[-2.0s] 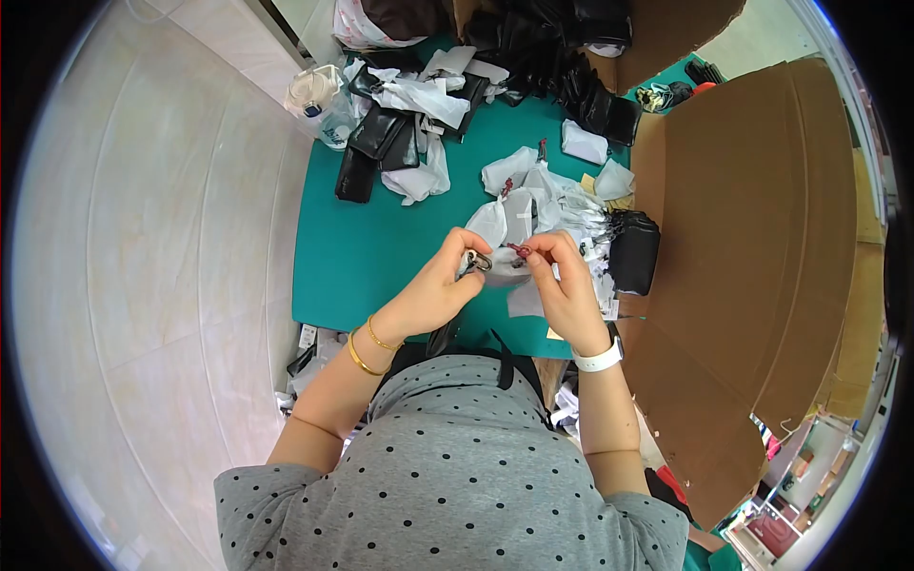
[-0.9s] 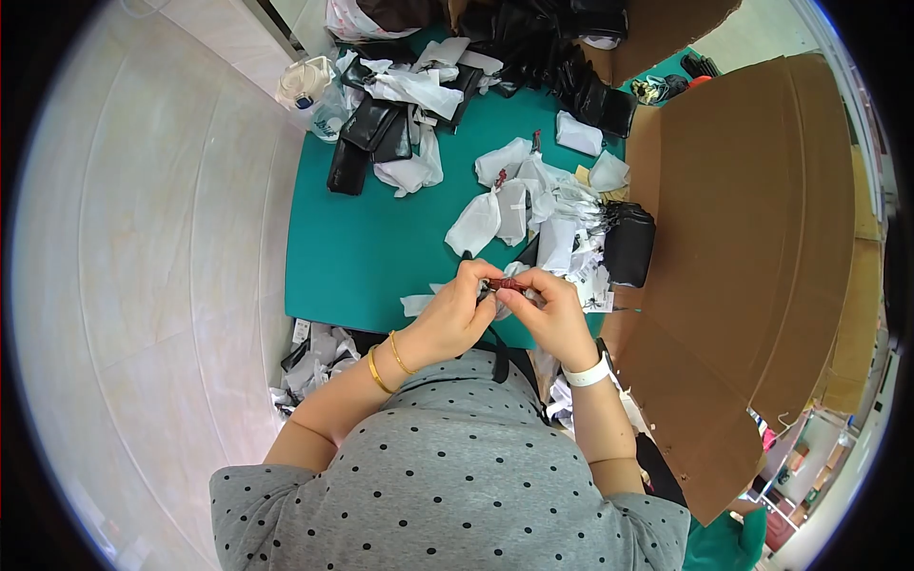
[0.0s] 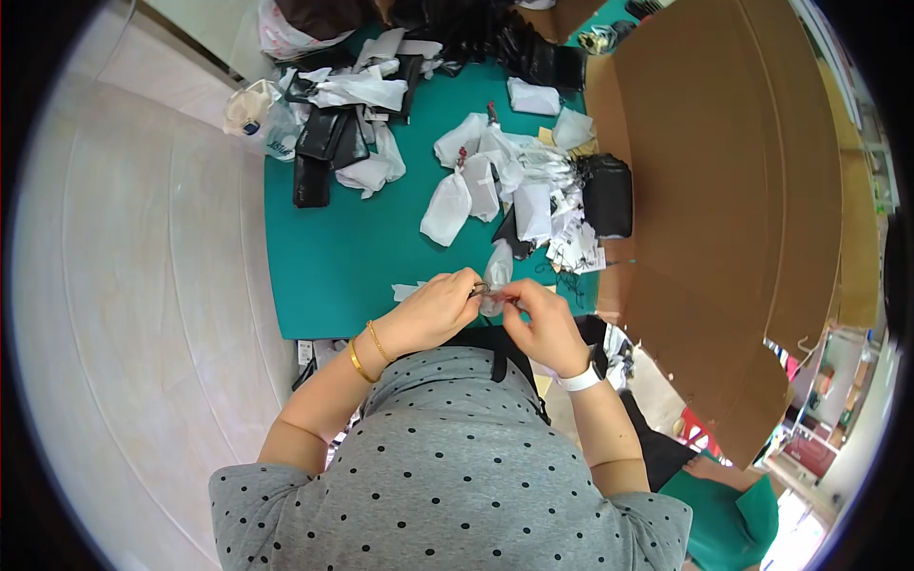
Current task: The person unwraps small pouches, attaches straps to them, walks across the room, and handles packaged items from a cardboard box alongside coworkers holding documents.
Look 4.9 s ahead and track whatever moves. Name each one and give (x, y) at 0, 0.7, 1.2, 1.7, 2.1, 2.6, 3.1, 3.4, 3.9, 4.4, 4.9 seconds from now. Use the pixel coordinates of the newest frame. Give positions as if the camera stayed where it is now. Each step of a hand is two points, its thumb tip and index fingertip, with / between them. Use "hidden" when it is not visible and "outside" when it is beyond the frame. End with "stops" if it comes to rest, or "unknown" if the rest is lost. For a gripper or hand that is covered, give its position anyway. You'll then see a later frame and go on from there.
black pouch wrapped in white paper, with strap and clasp: (496, 283) (497, 365) (558, 387) (602, 435) (591, 442) (577, 423) (590, 386) stops
left hand: (475, 304)/(472, 291) (509, 364)/(512, 358) (556, 419)/(552, 409) (604, 458)/(611, 455) (597, 463)/(602, 460) (599, 427)/(603, 427) (612, 403)/(616, 402) (605, 400)/(614, 397) (593, 405)/(609, 405) (559, 399)/(563, 393) (578, 411)/(580, 402)
right hand: (511, 301)/(509, 292) (538, 383)/(538, 372) (581, 429)/(587, 422) (608, 474)/(617, 469) (586, 471)/(613, 469) (585, 430)/(586, 440) (592, 396)/(592, 399) (589, 396)/(588, 397) (564, 424)/(564, 425) outside outside

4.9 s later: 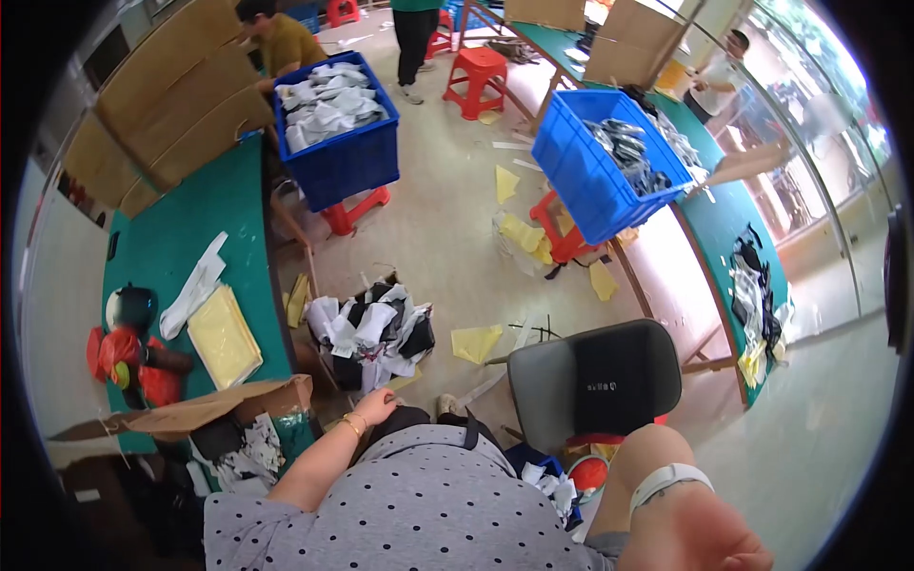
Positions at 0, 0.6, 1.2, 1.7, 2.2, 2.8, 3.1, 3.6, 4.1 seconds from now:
left hand: (396, 405)/(393, 396) (369, 455)/(365, 454) (435, 479)/(435, 479) (451, 492)/(451, 490) (503, 482)/(505, 476) (404, 542)/(406, 538) (401, 544)/(409, 542) (392, 539)/(398, 534) (408, 541)/(414, 538)

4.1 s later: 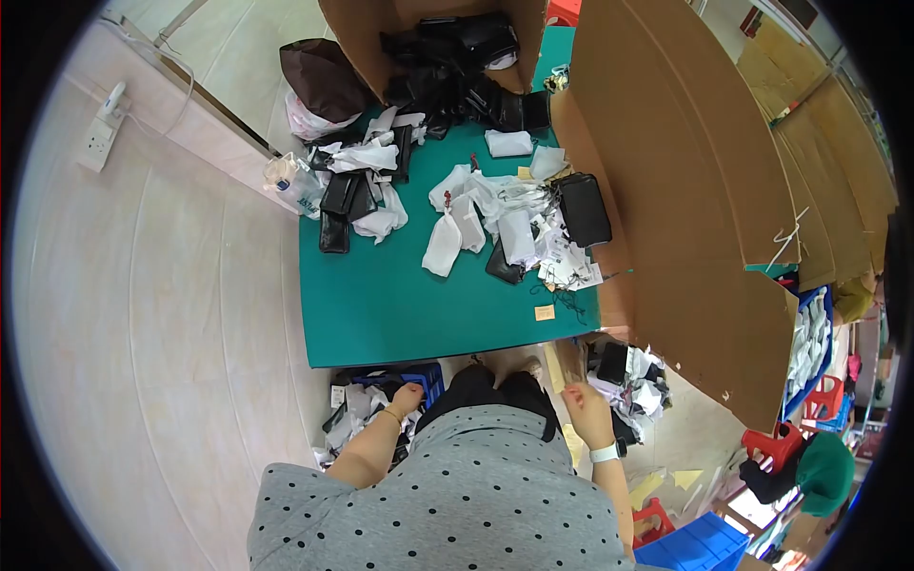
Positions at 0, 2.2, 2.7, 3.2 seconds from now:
left hand: (421, 389)/(422, 393) (529, 408)/(522, 410) (620, 431)/(616, 427) (720, 415)/(714, 417)

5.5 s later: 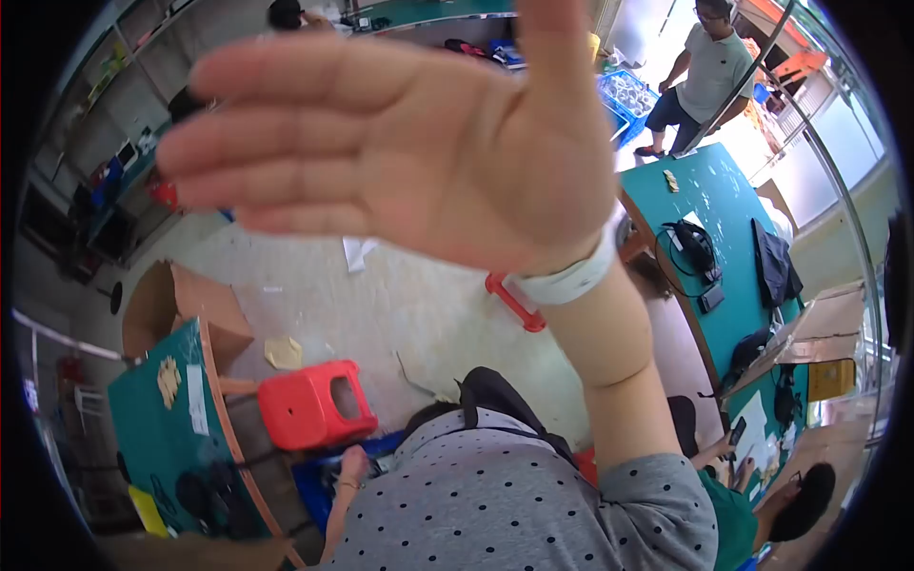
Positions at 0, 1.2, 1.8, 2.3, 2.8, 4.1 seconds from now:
left hand: (363, 442)/(367, 444) (225, 294)/(230, 299) (261, 277)/(263, 280) (160, 264)/(165, 267) (180, 261)/(183, 265) (140, 233)/(143, 233)

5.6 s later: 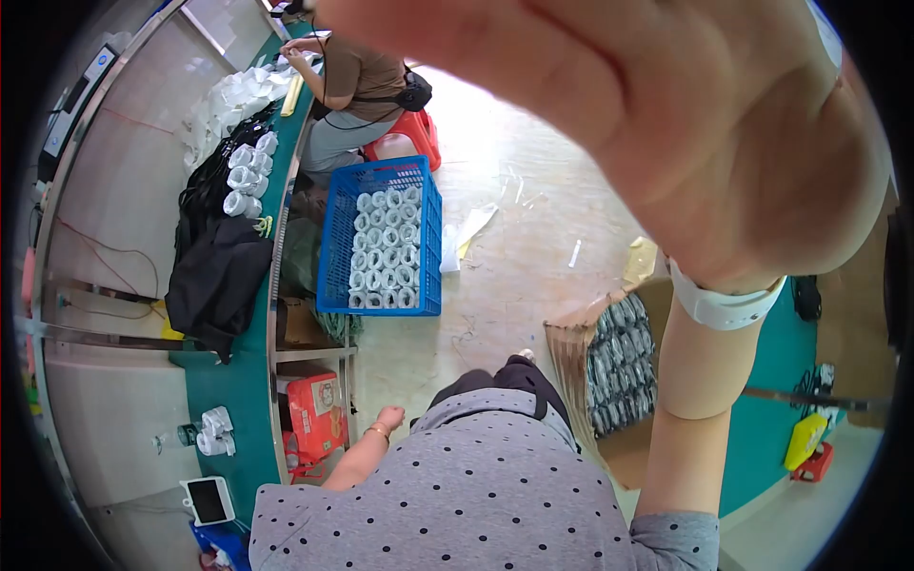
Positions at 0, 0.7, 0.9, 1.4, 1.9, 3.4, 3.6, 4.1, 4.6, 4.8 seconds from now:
left hand: (406, 410)/(407, 416) (402, 262)/(404, 268) (400, 201)/(402, 205) (501, 145)/(499, 151) (509, 123)/(506, 131) (545, 102)/(542, 108) (542, 98)/(538, 103) (553, 97)/(550, 103) stops

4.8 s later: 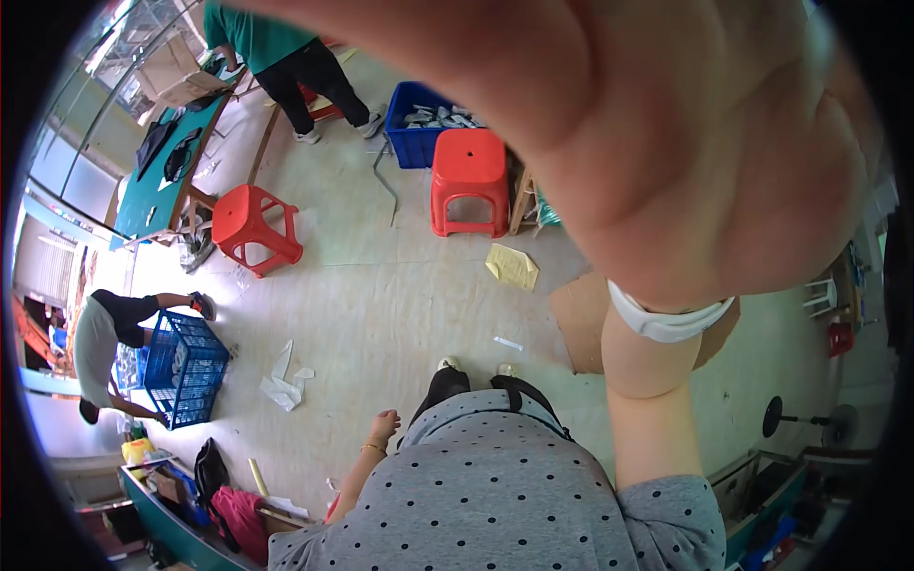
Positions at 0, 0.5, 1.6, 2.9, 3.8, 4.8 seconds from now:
pouch packaged in clear Desigual plastic bag: hidden hidden hidden (639, 327) (719, 335) (738, 340)
left hand: (394, 412)/(397, 413) (398, 420)/(400, 420) (618, 329)/(617, 325) (636, 323)/(632, 323) (722, 315)/(716, 324) (742, 307)/(733, 323)

